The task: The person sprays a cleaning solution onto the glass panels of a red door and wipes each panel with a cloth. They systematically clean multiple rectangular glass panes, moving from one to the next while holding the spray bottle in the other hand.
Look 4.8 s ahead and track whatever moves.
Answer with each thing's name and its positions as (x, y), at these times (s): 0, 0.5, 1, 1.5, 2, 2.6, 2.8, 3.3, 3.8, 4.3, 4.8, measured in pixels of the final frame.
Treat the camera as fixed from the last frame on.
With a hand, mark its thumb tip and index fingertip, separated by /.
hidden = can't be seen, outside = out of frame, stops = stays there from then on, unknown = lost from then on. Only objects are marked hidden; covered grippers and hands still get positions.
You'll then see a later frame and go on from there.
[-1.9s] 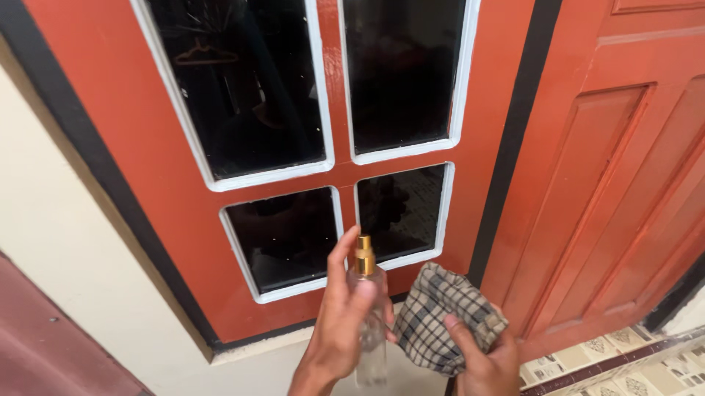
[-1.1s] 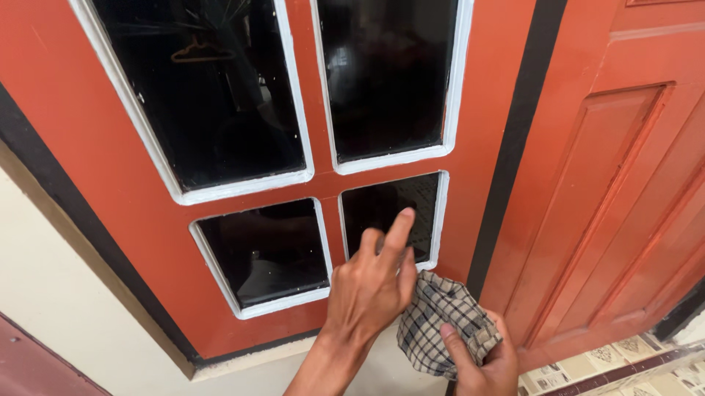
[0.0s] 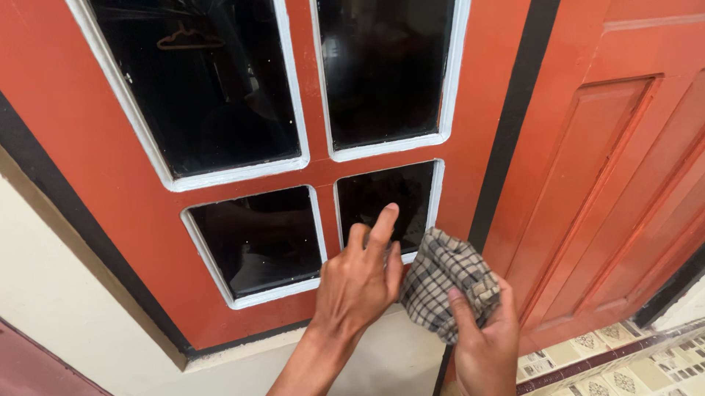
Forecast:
checkered cloth: (446, 284) (416, 253) (360, 231) (400, 196) (386, 239) (359, 216) (406, 201) (404, 262) (400, 222) (399, 228) (420, 230)
left hand: (392, 249)/(386, 208) (340, 281)/(320, 243) (330, 292)/(314, 249) (332, 295)/(311, 264) (350, 291)/(322, 266) stops
right hand: (457, 290)/(471, 269) (401, 264)/(421, 242) (359, 258)/(356, 221) (401, 219)/(399, 182) (393, 272)/(389, 231) (366, 239)/(367, 194) (412, 228)/(414, 178) (417, 289)/(414, 242) (390, 247)/(398, 212) (396, 255)/(400, 219) (416, 248)/(421, 217)

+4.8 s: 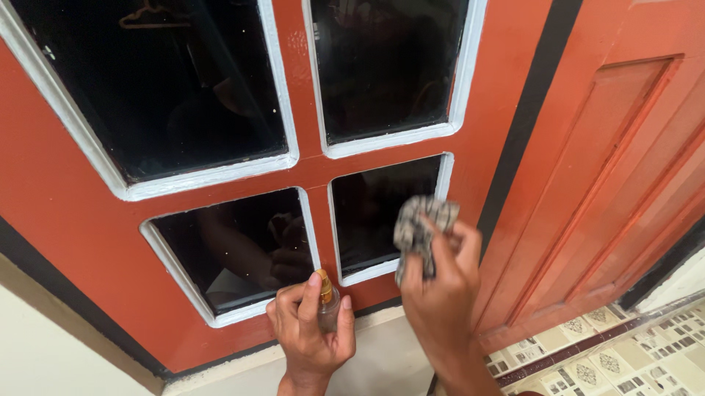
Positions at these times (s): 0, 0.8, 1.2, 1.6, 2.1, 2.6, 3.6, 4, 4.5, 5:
checkered cloth: (422, 229) (346, 206) (350, 265) (362, 204) (416, 232) (356, 270) (366, 221) (378, 266) (391, 238) (413, 199)
right hand: (418, 248)/(423, 214) (352, 238)/(348, 194) (357, 292)/(351, 254) (384, 223)/(377, 187) (427, 248)/(424, 218) (363, 290)/(362, 263) (378, 243)/(377, 216) (386, 274)/(384, 248) (399, 252)/(398, 226) (424, 220)/(419, 193)

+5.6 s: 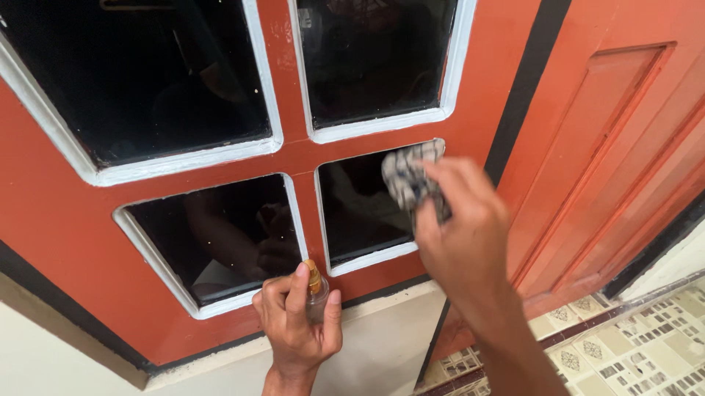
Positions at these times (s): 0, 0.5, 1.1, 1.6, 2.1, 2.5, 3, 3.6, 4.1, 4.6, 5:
checkered cloth: (411, 176) (413, 176) (336, 189) (340, 263) (387, 249) (369, 254) (412, 173) (407, 209) (334, 192) (342, 265) (338, 206)
right hand: (430, 201)/(423, 172) (429, 199)/(427, 173) (346, 206)/(343, 177) (351, 281)/(345, 264) (388, 257)/(388, 241) (380, 266)/(377, 248) (422, 191)/(423, 164) (421, 222)/(422, 197) (341, 203)/(343, 176) (351, 278)/(347, 252) (352, 227)/(346, 198)

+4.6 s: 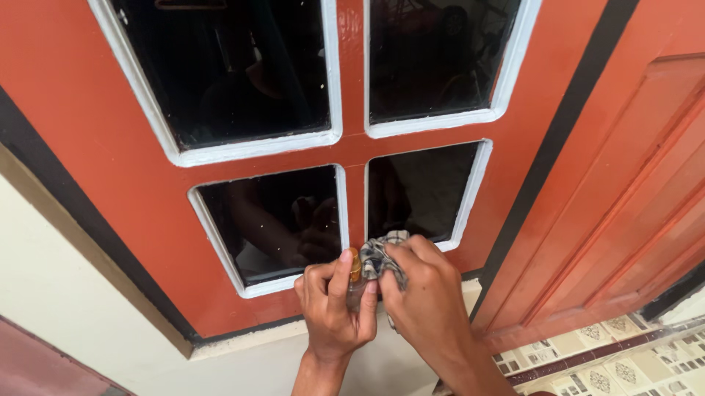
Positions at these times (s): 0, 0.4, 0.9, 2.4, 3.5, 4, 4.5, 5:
checkered cloth: (382, 256) (386, 199) (411, 249) (419, 229) (405, 176) (378, 244) (430, 245) (460, 172)
right hand: (390, 269)/(387, 244) (398, 219)/(394, 191) (419, 262)/(419, 242) (431, 244)/(428, 217) (419, 186)/(419, 160) (386, 260)/(381, 242) (431, 259)/(428, 243) (471, 188)/(470, 162)

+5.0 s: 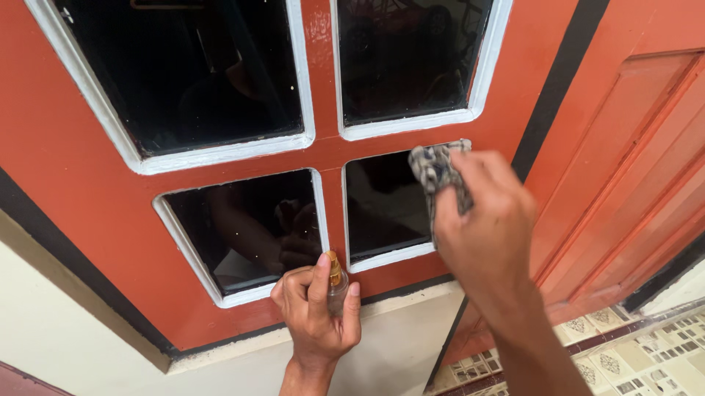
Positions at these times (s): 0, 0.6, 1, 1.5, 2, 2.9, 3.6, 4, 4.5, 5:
checkered cloth: (438, 173) (422, 230) (419, 179) (361, 252) (425, 255) (418, 238) (360, 187) (363, 254) (362, 186) (369, 216)
right hand: (451, 188)/(448, 162) (437, 240)/(434, 217) (419, 177)/(417, 154) (367, 259)/(364, 238) (427, 258)/(428, 238) (427, 245)/(428, 221) (372, 199)/(372, 173) (371, 268)/(369, 239) (371, 206)/(371, 178) (384, 230)/(384, 209)

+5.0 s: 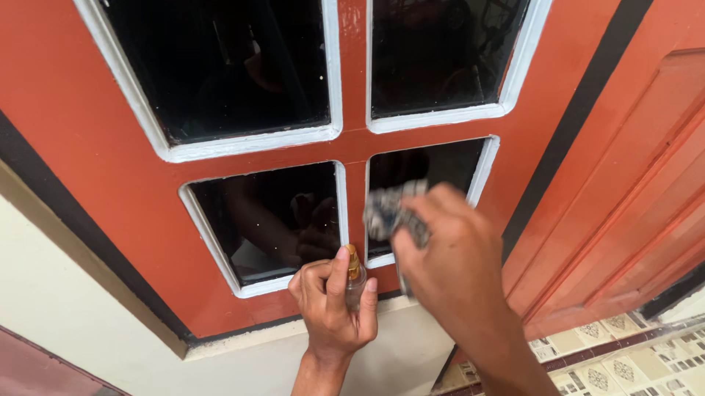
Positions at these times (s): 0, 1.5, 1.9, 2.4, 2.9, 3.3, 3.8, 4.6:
checkered cloth: (392, 213) (425, 226) (451, 182) (444, 205) (444, 240) (459, 198) (457, 183) (438, 189)
right hand: (407, 228)/(407, 207) (425, 233)/(439, 210) (451, 195)/(460, 171) (452, 218)/(459, 194) (450, 246)/(457, 223) (462, 210)/(472, 189) (460, 199)/(469, 180) (437, 208)/(448, 185)

